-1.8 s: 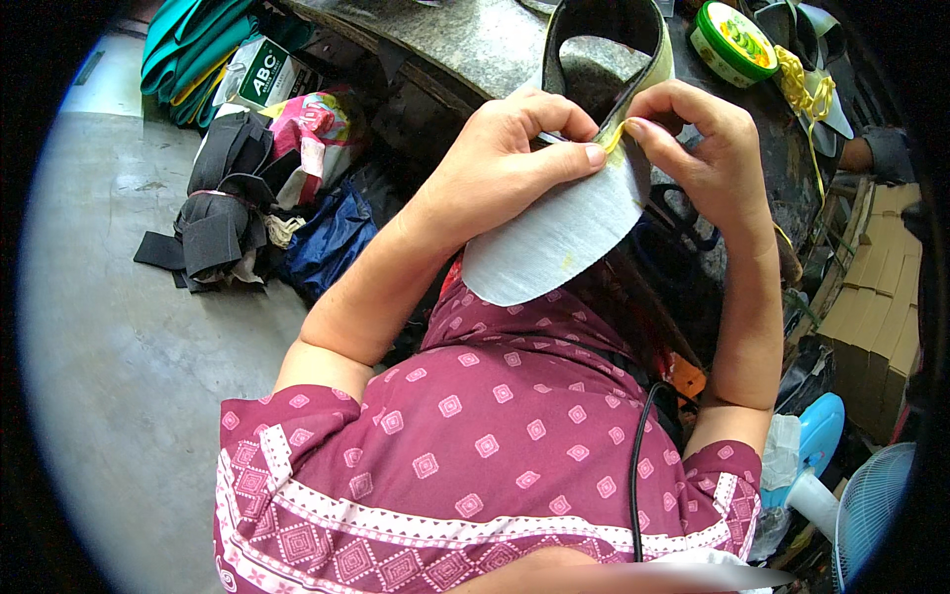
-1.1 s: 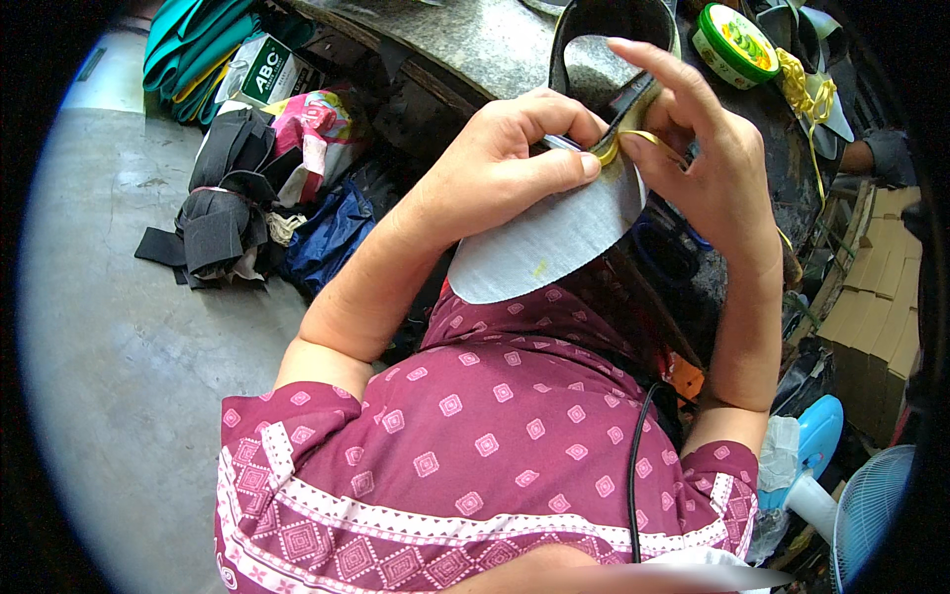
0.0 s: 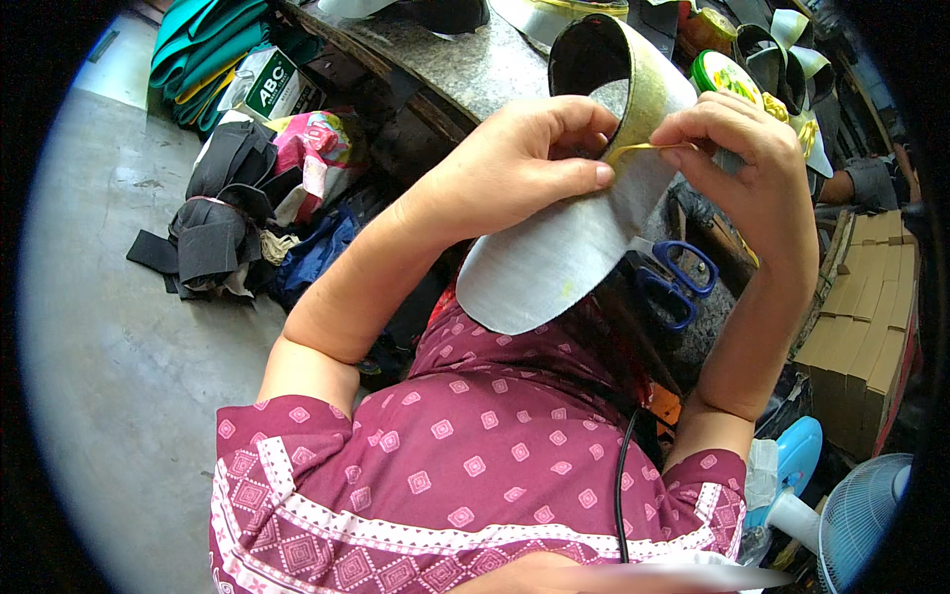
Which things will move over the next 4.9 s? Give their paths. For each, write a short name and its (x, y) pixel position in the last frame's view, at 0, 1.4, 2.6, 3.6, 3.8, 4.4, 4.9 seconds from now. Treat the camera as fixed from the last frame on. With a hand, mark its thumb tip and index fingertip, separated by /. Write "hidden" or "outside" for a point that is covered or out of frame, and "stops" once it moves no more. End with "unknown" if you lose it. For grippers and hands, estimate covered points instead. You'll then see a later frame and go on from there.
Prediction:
gray shoe upper: (579, 215) (586, 236) (572, 247) (574, 227) (583, 231) (594, 222) (582, 207)
yellow tape: (646, 147) (656, 165) (643, 162) (631, 168) (631, 156) (628, 150) (624, 150)
left hand: (619, 174)/(623, 127) (631, 205)/(649, 172) (610, 213)/(635, 151) (601, 191)/(612, 133) (605, 200)/(616, 133) (609, 204)/(624, 132) (594, 174)/(594, 138)
right hand: (677, 155)/(673, 139) (681, 153)/(681, 137) (664, 147)/(667, 133) (659, 166)/(659, 151) (651, 142)/(653, 125) (640, 139)/(650, 122) (640, 160)/(639, 137)

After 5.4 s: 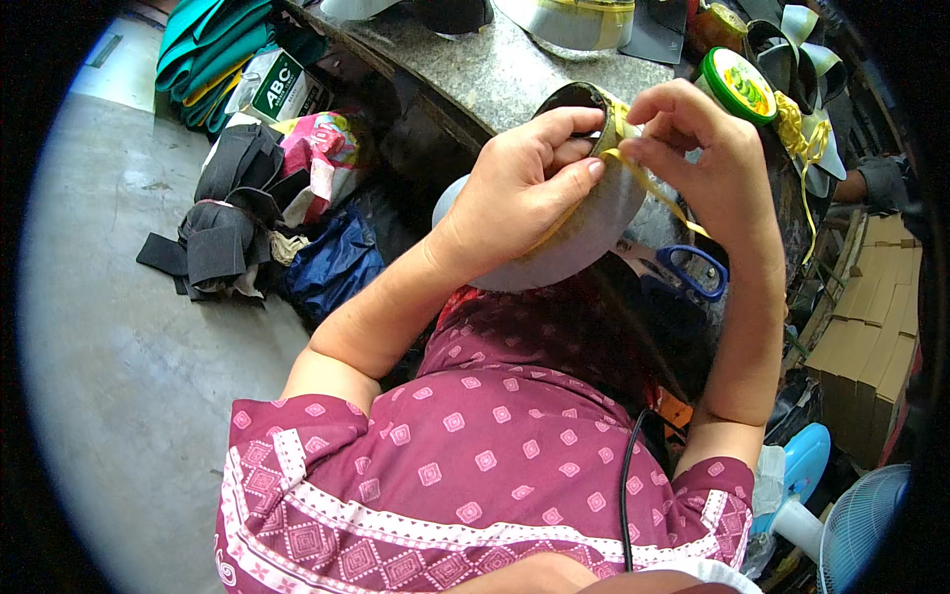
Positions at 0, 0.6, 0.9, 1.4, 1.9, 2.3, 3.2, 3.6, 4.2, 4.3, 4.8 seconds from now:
gray shoe upper: (586, 211) (588, 211) (587, 211) (587, 206) (585, 209) (577, 217) (548, 175) (569, 197) (579, 212) (574, 209) (418, 198)
yellow tape: (646, 181) (643, 172) (639, 163) (626, 146) (628, 149) (627, 154) (694, 193) (716, 226) (750, 244) stops
blue-handled scissors: (672, 275) (672, 275) (672, 275) (672, 275) (672, 275) (672, 275) (701, 298) (712, 265) (692, 262) (706, 263) (704, 146)
left hand: (599, 165)/(600, 120) (600, 159)/(604, 117) (600, 155)/(604, 112) (601, 147)/(604, 103) (599, 151)/(605, 108) (596, 147)/(597, 127) (571, 95)/(583, 105) (610, 117)/(623, 127) (619, 143)/(620, 163) (602, 145)/(599, 167) (406, 122)/(414, 133)
right hand: (630, 151)/(635, 129) (630, 116)/(636, 105) (630, 111)/(634, 100) (650, 127)/(638, 115) (645, 129)/(621, 102) (648, 174)/(668, 138) (734, 348)/(743, 307) (700, 336)/(739, 289) (676, 310)/(705, 283) (699, 314)/(719, 288) (731, 180)/(736, 146)

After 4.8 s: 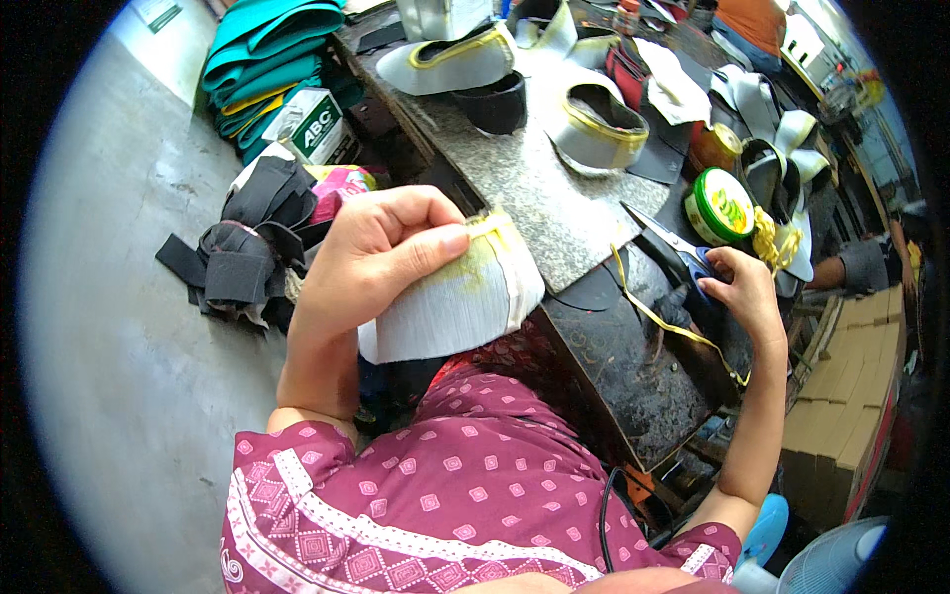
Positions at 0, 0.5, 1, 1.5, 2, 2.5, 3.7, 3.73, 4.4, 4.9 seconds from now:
gray shoe upper: (453, 290) (597, 48) (601, 77) (602, 68) (583, 85) stops
yellow tape: (690, 336) (690, 336) (707, 332) (656, 314) (780, 242) (769, 232) (770, 277) (769, 277) (748, 275) (747, 274)
gray shoe upper: (763, 175) (763, 175) (763, 175) (763, 175) (763, 175) (763, 175) (771, 183) (771, 183) (762, 173) (708, 166)
left hand: (463, 236)/(464, 242) outside (591, 79)/(588, 66) (604, 111)/(621, 77) (638, 238)/(654, 213) (637, 234)/(648, 218) (788, 110)/(798, 124) (786, 108)/(797, 124) (776, 39)/(776, 42) unknown
right hand: (704, 286)/(713, 256) (681, 303)/(688, 275) (688, 340)/(697, 316) (652, 344)/(663, 319) (790, 252)/(789, 244) (755, 238)/(764, 221) (771, 286)/(774, 267) (773, 285)/(776, 264) (749, 247)/(747, 250) (810, 248)/(788, 236)

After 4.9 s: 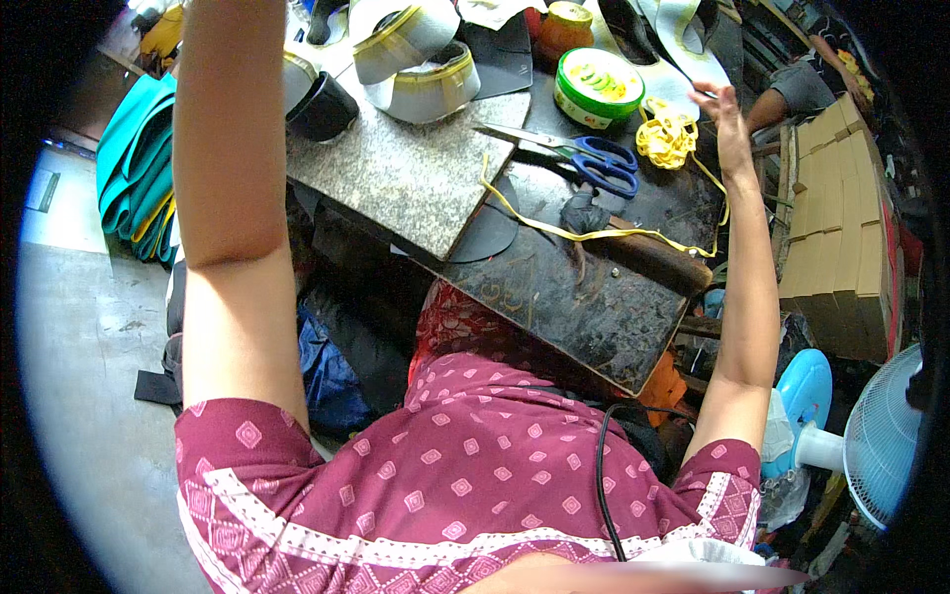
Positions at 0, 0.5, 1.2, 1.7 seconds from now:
gray shoe upper: (546, 47) (332, 156) (376, 192) (381, 193)
right hand: (721, 81)/(695, 80) (489, 198)/(511, 181) (550, 138)/(540, 132) (527, 152)/(525, 152)

